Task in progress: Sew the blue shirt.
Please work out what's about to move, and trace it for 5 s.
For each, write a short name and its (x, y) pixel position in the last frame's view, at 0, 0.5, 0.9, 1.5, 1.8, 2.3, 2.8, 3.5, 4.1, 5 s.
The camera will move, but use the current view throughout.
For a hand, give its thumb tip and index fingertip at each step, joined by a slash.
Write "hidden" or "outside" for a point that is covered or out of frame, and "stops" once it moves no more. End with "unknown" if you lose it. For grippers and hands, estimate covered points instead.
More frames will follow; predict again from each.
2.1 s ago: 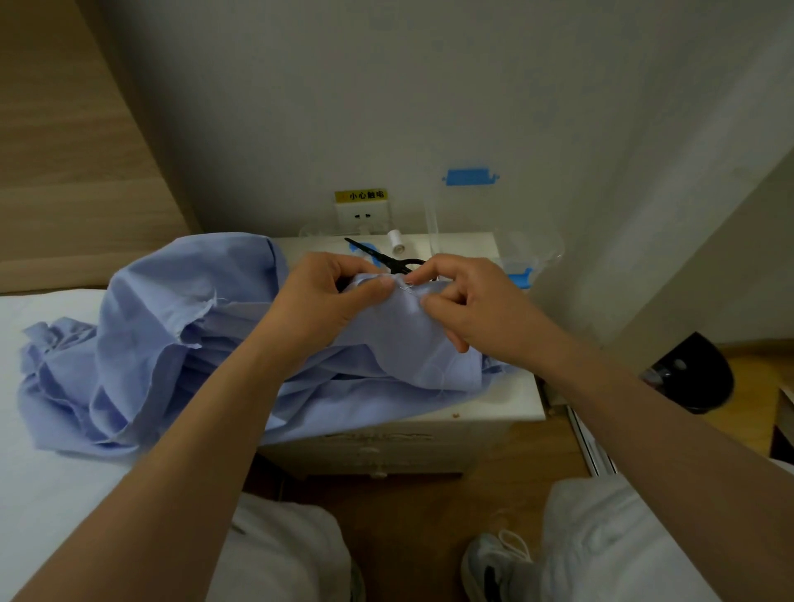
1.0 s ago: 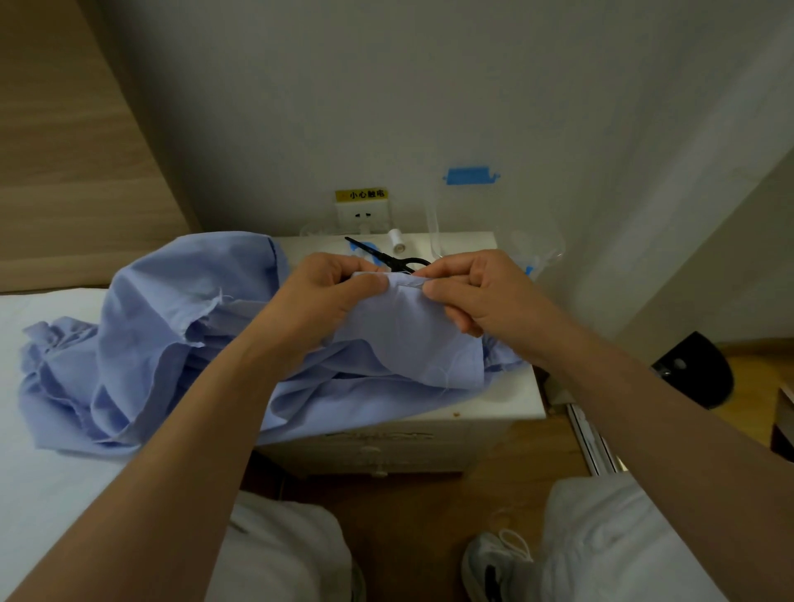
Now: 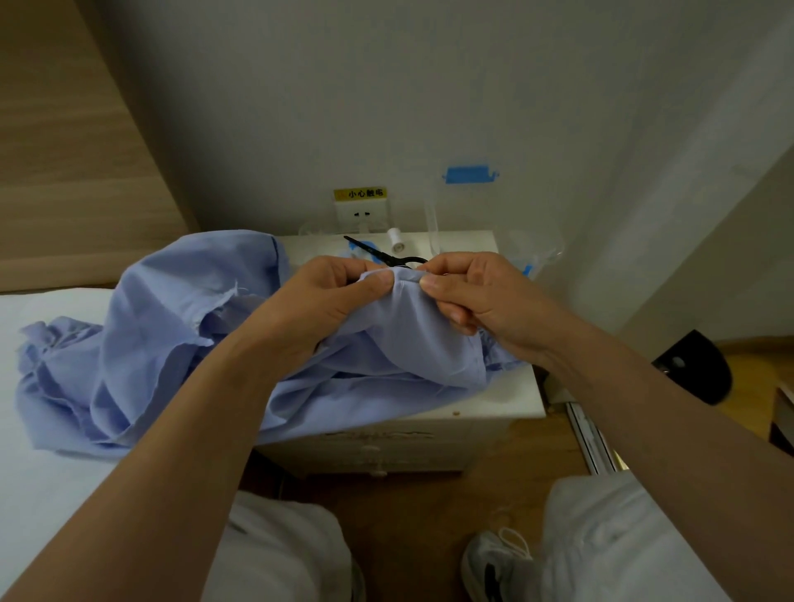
sewing needle with white thread: (411, 279) (404, 275) (396, 273) (401, 281) (404, 279) (408, 275) (427, 288) (432, 275) (436, 263) (422, 274)
left hand: (389, 275)/(405, 292) (391, 271)/(408, 291) (395, 274)/(407, 294) (403, 278)/(405, 305) (380, 258)/(373, 294) (379, 253)/(392, 277) (397, 260)/(411, 285) (395, 262)/(408, 278) (390, 267)/(398, 271) (391, 258)/(408, 269)
right hand: (419, 280)/(411, 287) (416, 276)/(407, 281) (420, 273)/(409, 273) (404, 273)/(408, 274) (386, 397)/(380, 403) (400, 277)/(409, 282) (405, 279)/(417, 286) (418, 264)/(416, 247) (422, 264)/(422, 273) (435, 265)/(416, 264)

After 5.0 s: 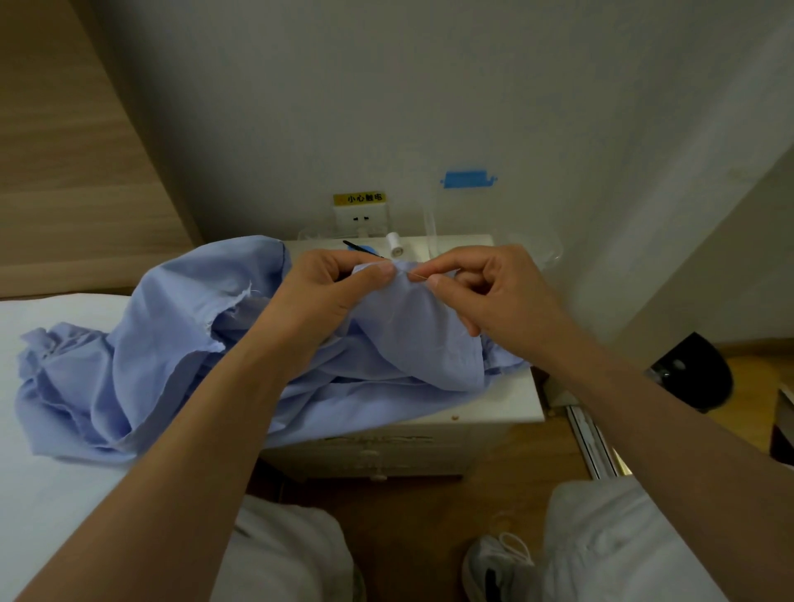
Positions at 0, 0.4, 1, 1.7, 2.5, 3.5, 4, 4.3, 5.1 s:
sewing needle with white thread: (419, 279) (420, 284) (419, 288) (417, 285) (407, 289) (401, 273) (377, 322) (389, 312) (415, 291)
left hand: (389, 263)/(406, 274) (388, 266)/(403, 280) (397, 276)/(403, 285) (393, 269)/(404, 289) (402, 289)/(420, 302) (404, 267)/(414, 288) (390, 266)/(395, 302) (377, 250)/(378, 281) (392, 260)/(401, 297)
right hand: (433, 270)/(414, 269) (431, 276)/(411, 275) (426, 289)/(423, 296) (428, 283)/(416, 286) (417, 283)/(427, 299) (415, 272)/(417, 255) (376, 319)/(380, 316) (455, 516)/(454, 534) (402, 286)/(411, 294)

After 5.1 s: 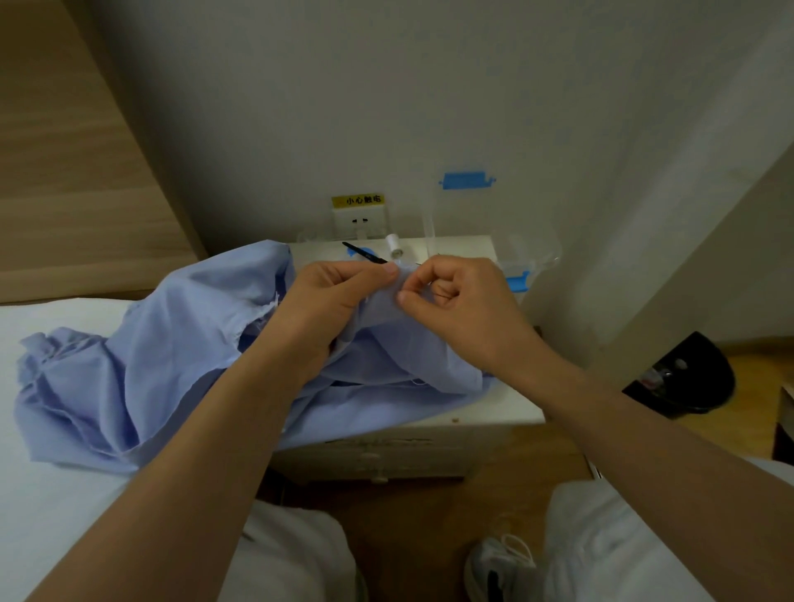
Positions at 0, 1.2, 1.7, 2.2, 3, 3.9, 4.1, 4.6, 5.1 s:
sewing needle with white thread: (413, 293) (446, 276) (445, 276) (438, 278) (422, 289) (415, 303) (414, 302) (416, 299) (419, 295)
left hand: (391, 262)/(399, 299) (383, 271)/(388, 291) (384, 279)/(395, 285) (397, 277)/(410, 288) (386, 269)/(404, 279) (394, 286)/(406, 290) (395, 287)/(404, 292) (386, 282)/(399, 293) (382, 281)/(402, 291)
right hand: (401, 288)/(410, 297) (420, 276)/(425, 291) (417, 277)/(422, 289) (414, 280)/(412, 290) (435, 284)/(410, 275) (432, 308)/(397, 281) (431, 308)/(414, 303) (432, 299)/(410, 298) (431, 293)/(409, 292)

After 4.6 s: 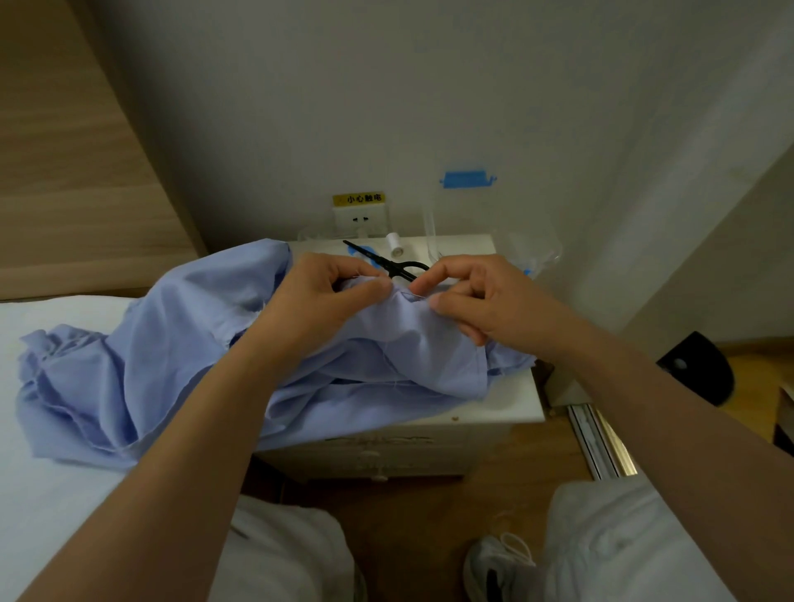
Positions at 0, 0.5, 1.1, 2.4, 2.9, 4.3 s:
light blue shirt: (236, 333) (229, 328) (224, 319) (231, 326) (237, 332) (242, 333)
sewing needle with white thread: (417, 297) (419, 293) (417, 273) (391, 276) (401, 281) (427, 286)
right hand: (433, 297)/(411, 296) (431, 291)/(410, 290) (433, 276)/(415, 276) (419, 277)/(410, 277) (404, 279)/(406, 274) (406, 278)/(415, 285)

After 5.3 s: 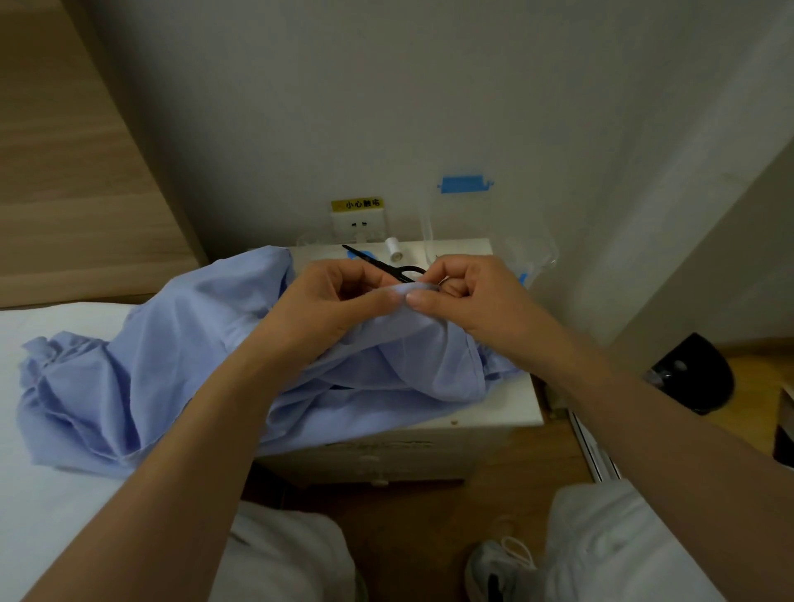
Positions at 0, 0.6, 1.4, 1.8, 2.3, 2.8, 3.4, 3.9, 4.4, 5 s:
sewing needle with white thread: (437, 284) (438, 283) (439, 283) (429, 272) (419, 292) (421, 297) (414, 297) (417, 294) stops
left hand: (402, 289)/(403, 296) (380, 289)/(389, 291) (393, 282)/(405, 287) (388, 273)/(402, 284) (385, 270)/(402, 283) (386, 276)/(403, 286) stops
right hand: (408, 292)/(412, 297) (417, 293)/(426, 296) (418, 290)/(423, 295) (436, 276)/(422, 271) (430, 286)/(409, 284) (435, 291)/(412, 289) (432, 297)/(415, 296) (426, 294)/(411, 296) stops

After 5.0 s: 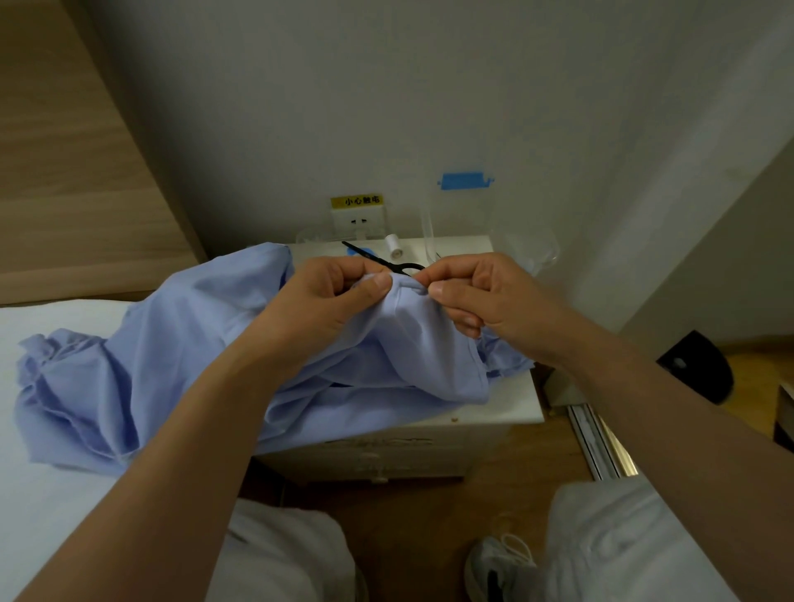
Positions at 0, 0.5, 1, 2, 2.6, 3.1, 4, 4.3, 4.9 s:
sewing needle with white thread: (419, 287) (415, 287) (409, 287) (391, 286) (394, 291) (392, 298) (389, 312) (386, 333) (434, 278)
left hand: (388, 274)/(409, 292) (393, 277)/(410, 291) (396, 281)/(413, 296) (403, 290)/(414, 297) (407, 286)/(414, 303) (381, 261)/(393, 282) (380, 265)/(390, 285) (379, 265)/(396, 277) (384, 277)/(385, 291)
right hand: (430, 289)/(409, 290) (426, 290)/(415, 295) (419, 288)/(418, 302) (415, 284)/(408, 281) (399, 287)/(401, 285) (436, 467)/(432, 481) (388, 309)/(395, 312) (388, 336)/(393, 328) (413, 284)/(420, 293)

